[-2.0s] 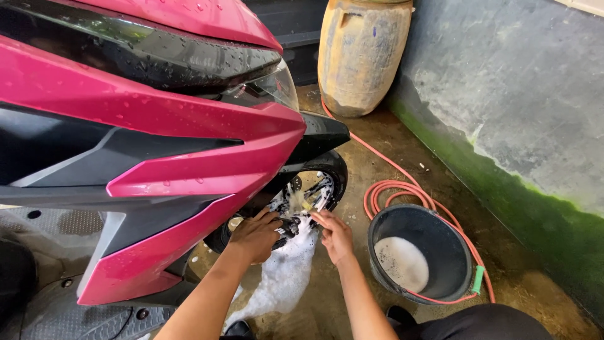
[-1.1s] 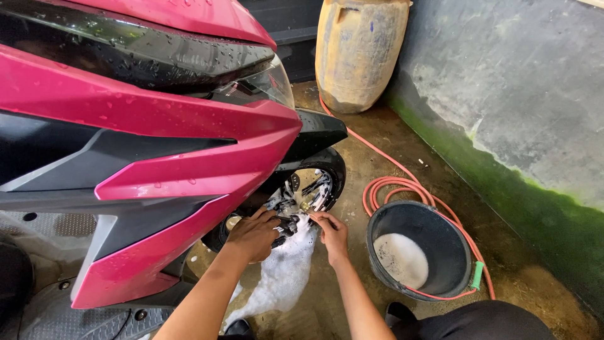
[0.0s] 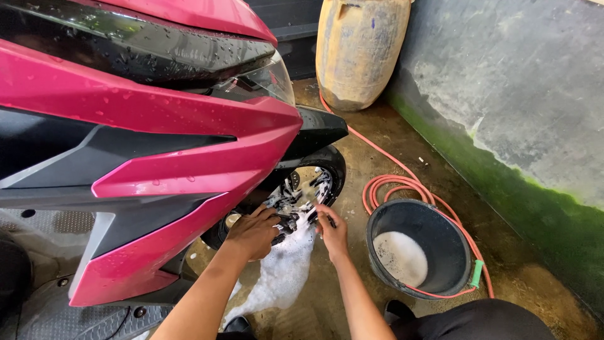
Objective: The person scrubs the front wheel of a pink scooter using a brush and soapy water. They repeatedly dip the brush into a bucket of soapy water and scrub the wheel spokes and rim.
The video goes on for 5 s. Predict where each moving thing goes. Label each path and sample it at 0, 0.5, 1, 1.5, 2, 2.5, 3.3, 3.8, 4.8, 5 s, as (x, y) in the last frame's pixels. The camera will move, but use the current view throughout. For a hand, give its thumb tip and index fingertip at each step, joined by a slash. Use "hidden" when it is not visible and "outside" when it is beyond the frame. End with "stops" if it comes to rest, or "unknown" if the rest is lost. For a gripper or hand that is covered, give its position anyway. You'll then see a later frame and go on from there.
small scrub brush with black handle: (320, 210) (328, 199) (330, 199) (324, 199) (324, 203) (318, 209) (334, 196) (330, 201) (321, 215) (317, 219)
right hand: (320, 214)/(316, 208) (328, 211)/(325, 201) (330, 209)/(324, 200) (327, 214)/(320, 205) (324, 213)/(318, 202) (318, 213)/(312, 208) (332, 211)/(327, 200) (331, 211)/(326, 205) (323, 219)/(319, 217) (319, 221)/(316, 218)

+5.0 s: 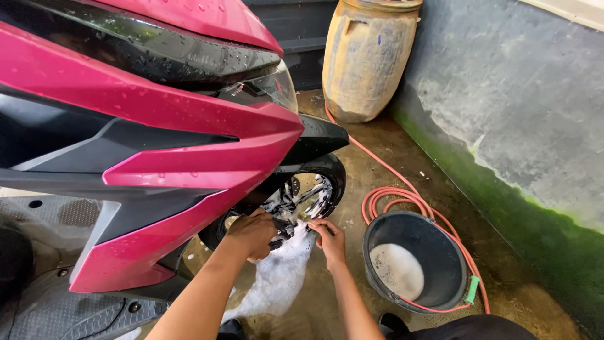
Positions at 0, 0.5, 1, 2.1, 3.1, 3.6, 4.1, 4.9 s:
small scrub brush with black handle: (315, 223) (320, 215) (318, 216) (320, 220) (327, 210) (331, 204) (331, 204) (320, 211)
right hand: (316, 225)/(314, 223) (320, 222)/(317, 217) (319, 221)/(317, 219) (318, 225)/(313, 219) (325, 215)/(322, 209) (332, 217)/(325, 208) (332, 216)/(324, 206) (320, 215)/(314, 208)

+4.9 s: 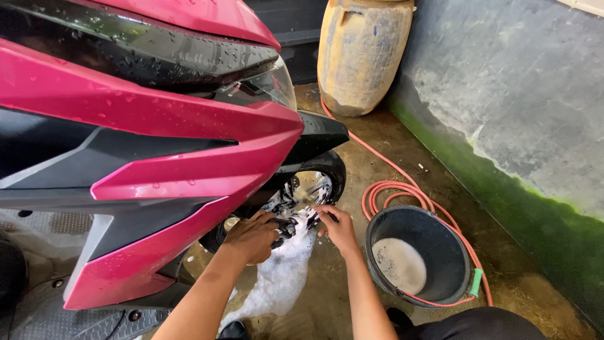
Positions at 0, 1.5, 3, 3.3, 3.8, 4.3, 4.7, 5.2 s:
small scrub brush with black handle: (320, 210) (333, 200) (316, 213) (316, 212) (325, 203) (330, 199) stops
right hand: (320, 213)/(314, 207) (336, 212)/(327, 203) (318, 219)/(311, 213) (317, 219)/(311, 213) (328, 211)/(321, 206) (330, 211)/(323, 202) (332, 217)/(325, 210) (332, 217)/(324, 208)

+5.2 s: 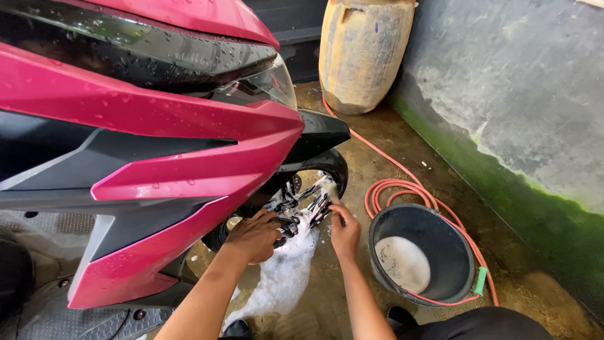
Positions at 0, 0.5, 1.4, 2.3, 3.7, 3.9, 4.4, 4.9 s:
small scrub brush with black handle: (335, 202) (321, 212) (331, 204) (322, 208) (319, 210) (320, 210) stops
right hand: (336, 216)/(328, 207) (321, 222)/(315, 212) (333, 216)/(327, 210) (322, 216)/(316, 211) (321, 214)/(316, 208) (319, 216)/(315, 210) (317, 214)/(314, 207) (320, 211)/(318, 204)

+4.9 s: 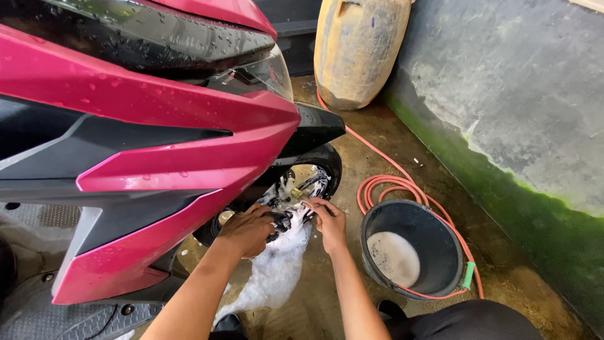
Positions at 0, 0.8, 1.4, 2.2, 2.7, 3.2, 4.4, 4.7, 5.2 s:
small scrub brush with black handle: (315, 202) (320, 197) (327, 195) (322, 202) (313, 211) (313, 208) (321, 199) (324, 195) (320, 199)
right hand: (314, 208)/(312, 201) (321, 210)/(314, 199) (330, 207)/(323, 199) (325, 213)/(318, 208) (313, 216)/(307, 211) (311, 212)/(306, 207) (324, 210)/(319, 204) (326, 207)/(319, 201) (321, 213)/(315, 206)

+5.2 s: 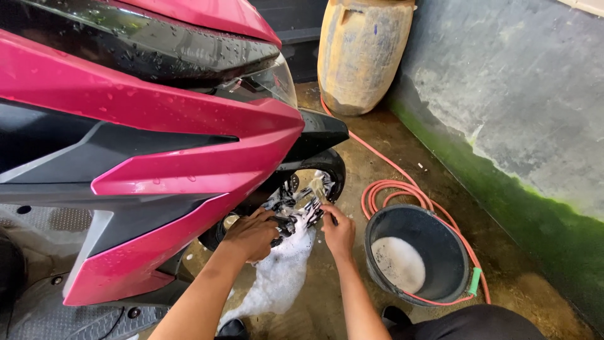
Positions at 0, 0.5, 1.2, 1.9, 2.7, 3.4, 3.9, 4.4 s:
small scrub brush with black handle: (325, 203) (319, 209) (317, 210) (317, 210) (314, 209) (315, 211) (317, 213) (319, 218)
left hand: (267, 244)/(271, 238) (265, 242)/(271, 239) (265, 243)/(271, 240) (266, 243)/(270, 240) (265, 244)/(271, 240) (258, 247)/(266, 234) (255, 253)/(265, 238) (257, 252)/(263, 238)
right hand: (326, 217)/(320, 210) (317, 213)/(313, 209) (315, 217)/(311, 209) (314, 214)/(309, 208) (318, 213)/(315, 207) (315, 217)/(312, 209) (316, 216)/(312, 210) (318, 222)/(312, 215)

